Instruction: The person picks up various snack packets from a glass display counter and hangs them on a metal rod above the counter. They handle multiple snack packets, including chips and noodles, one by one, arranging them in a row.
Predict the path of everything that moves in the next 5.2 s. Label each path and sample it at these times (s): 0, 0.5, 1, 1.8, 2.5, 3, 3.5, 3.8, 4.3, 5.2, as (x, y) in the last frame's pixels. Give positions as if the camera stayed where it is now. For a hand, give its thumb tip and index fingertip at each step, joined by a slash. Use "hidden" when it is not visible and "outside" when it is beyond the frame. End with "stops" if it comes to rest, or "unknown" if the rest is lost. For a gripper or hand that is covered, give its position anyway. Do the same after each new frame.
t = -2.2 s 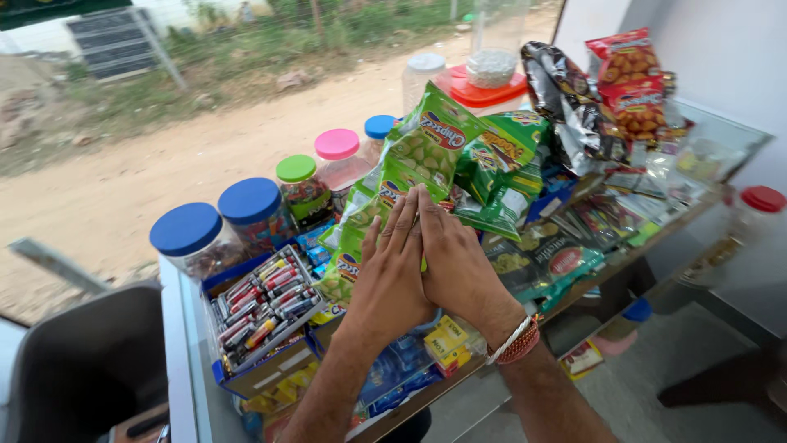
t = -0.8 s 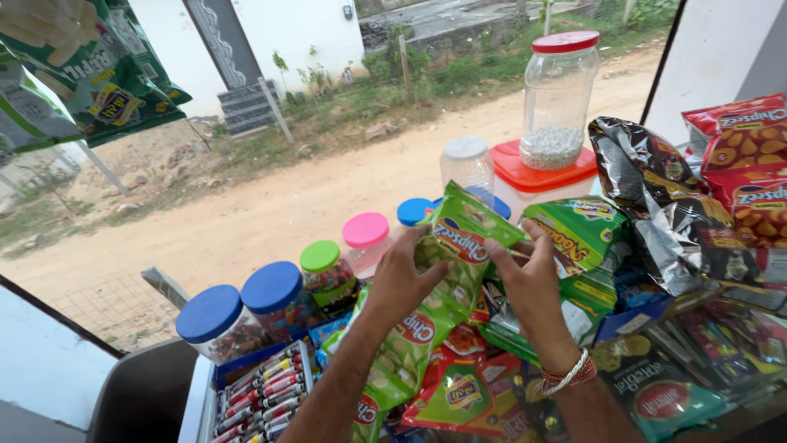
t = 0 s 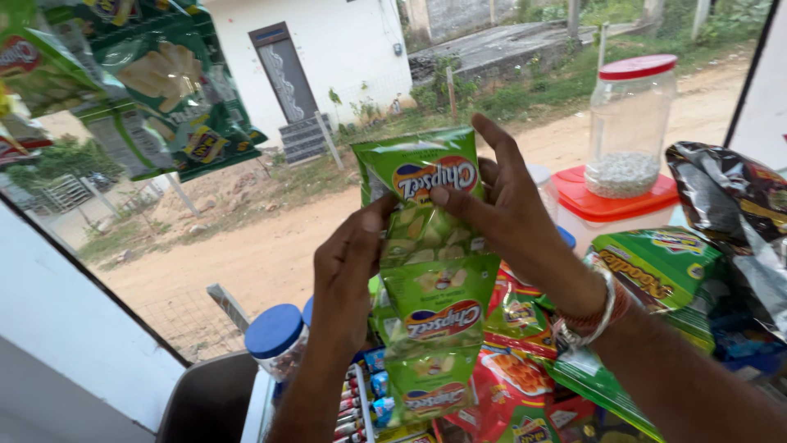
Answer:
light green Chipseez packet strip: (430, 265) (375, 198) (404, 157) (316, 86) (359, 66) (339, 36) outside outside outside outside
left hand: (373, 225)/(392, 201) (338, 213)/(327, 191) (286, 125)/(278, 112) (255, 75)/outside (289, 125)/(225, 49) (270, 112)/(208, 34) outside outside outside outside
right hand: (441, 194)/(475, 123) (346, 114)/(338, 4) (407, 126)/(379, 82) (453, 167)/(428, 127) (486, 48)/(492, 62) (462, 2)/(470, 7) outside outside outside outside

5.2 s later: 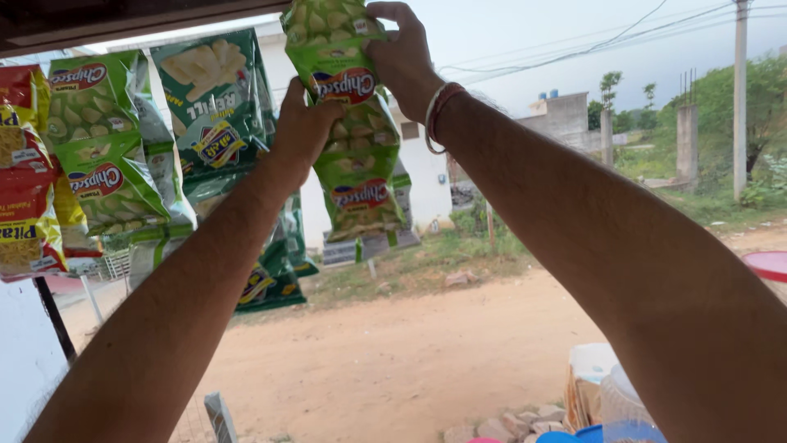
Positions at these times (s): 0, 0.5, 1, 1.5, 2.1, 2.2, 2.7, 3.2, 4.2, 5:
light green Chipseez packet strip: (348, 117) (367, 170) (376, 191) (372, 165) (386, 164) (389, 167) (389, 167) hidden hidden hidden
left hand: (341, 105)/(322, 81) (339, 163)/(317, 156) (359, 202)/(322, 177) (363, 211)/(328, 199) (395, 247)/(338, 208) (415, 270)/(363, 223) outside/(551, 362) outside outside outside
right hand: (366, 46)/(372, 13) (368, 170)/(376, 144) (382, 206)/(391, 177) (389, 216)/(411, 177) (404, 239)/(438, 186) (414, 252)/(450, 185) outside/(541, 337) outside outside outside

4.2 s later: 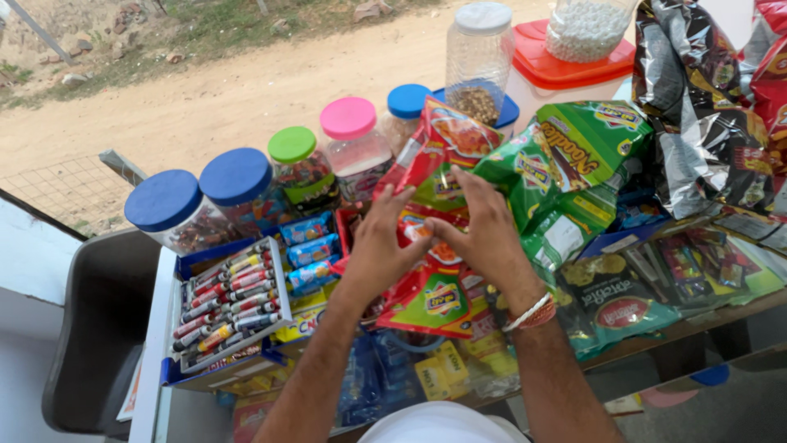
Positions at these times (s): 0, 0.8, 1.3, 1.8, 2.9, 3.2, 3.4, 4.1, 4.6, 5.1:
red tomato snack packet strip: (430, 228) (416, 207) (412, 206) (388, 211) (394, 216) (406, 216) (414, 218) (408, 185) (410, 86) (362, 153)
left hand: (434, 238)/(409, 188) (406, 223)/(404, 191) (394, 221)/(389, 183) (385, 225)/(374, 174) (362, 201)/(371, 188) (389, 204)/(388, 195) (390, 199)/(380, 186) (380, 191)/(368, 167) (316, 129)/(295, 93) (230, 137)/(225, 102)
right hand: (431, 225)/(456, 168) (436, 214)/(461, 167) (457, 201)/(485, 174) (438, 197)/(444, 177) (444, 196)/(443, 178) (447, 194)/(444, 177) (451, 196)/(448, 177) (493, 170)/(472, 145) (556, 99)/(529, 83) (534, 117)/(518, 91)

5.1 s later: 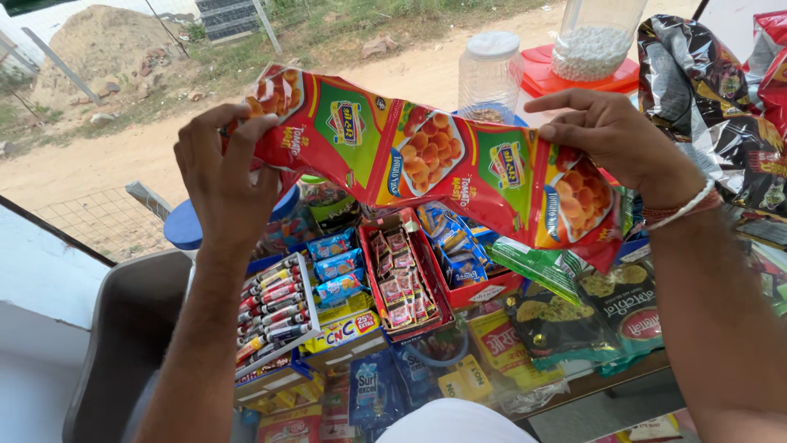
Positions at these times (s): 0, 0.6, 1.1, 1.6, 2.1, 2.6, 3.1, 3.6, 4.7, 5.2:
red tomato snack packet strip: (424, 154) (388, 151) (363, 141) (320, 23) outside outside hidden hidden hidden outside
left hand: (269, 157)/(268, 125) (258, 130)/(256, 94) (249, 108)/(251, 57) (186, 19)/outside outside unknown
right hand: (547, 130)/(531, 108) (479, 153)/(489, 121) (390, 227)/(437, 159) (373, 194)/(424, 115) outside outside unknown

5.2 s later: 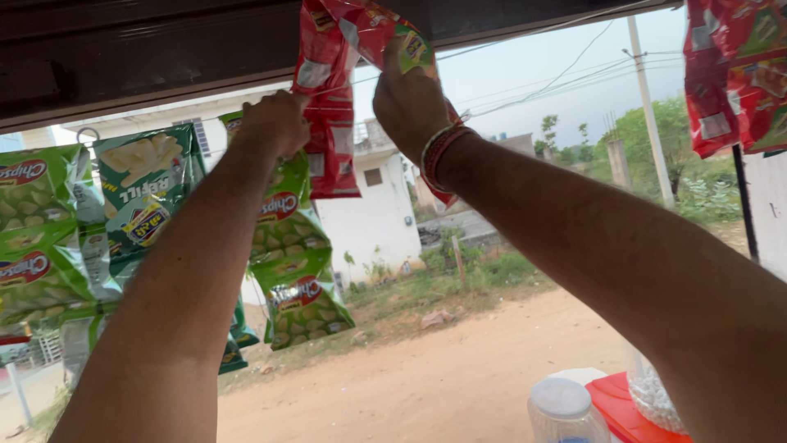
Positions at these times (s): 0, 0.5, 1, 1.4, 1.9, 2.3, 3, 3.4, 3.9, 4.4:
red tomato snack packet strip: (350, 62) (362, 151) (369, 164) (376, 171) (392, 177) (406, 181) (415, 192) (433, 220) (433, 220) hidden
left hand: (304, 129)/(306, 100) (313, 157)/(313, 117) (334, 183)/(317, 147) (360, 165)/(329, 162) (345, 149)/(355, 178) (369, 152)/(381, 164) (408, 229)/(416, 246) (475, 342)/(420, 296) outside outside
right hand: (394, 91)/(401, 66) (364, 137)/(366, 120) (356, 188)/(350, 160) (406, 161)/(439, 125) (408, 149)/(415, 154) (425, 164)/(425, 171) (444, 220)/(453, 221) (483, 299)/(502, 254) outside outside

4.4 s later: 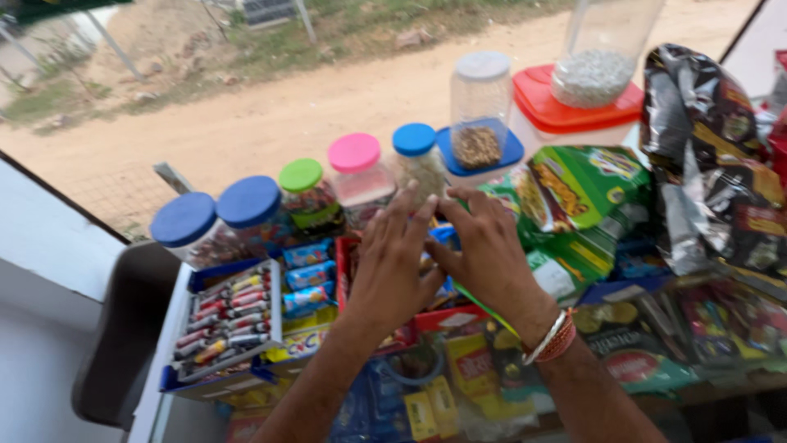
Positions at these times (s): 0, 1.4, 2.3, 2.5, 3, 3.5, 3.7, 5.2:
dark green noodles packet strip: (572, 209) (572, 209) (572, 209) (560, 217) (557, 213) (555, 185) (526, 179) (449, 111)
left hand: (438, 264)/(429, 198) (554, 321)/(572, 255) (553, 238)/(542, 183) (535, 239)/(518, 188) (529, 242)/(504, 186) (514, 206)/(497, 154) (459, 193)/(462, 150) (363, 104)/(351, 76)
right hand: (431, 245)/(440, 202) (552, 299)/(577, 259) (590, 216)/(633, 175) (594, 210)/(640, 172) (595, 194)/(609, 171) (541, 201)/(550, 173) (541, 211)/(576, 165) outside

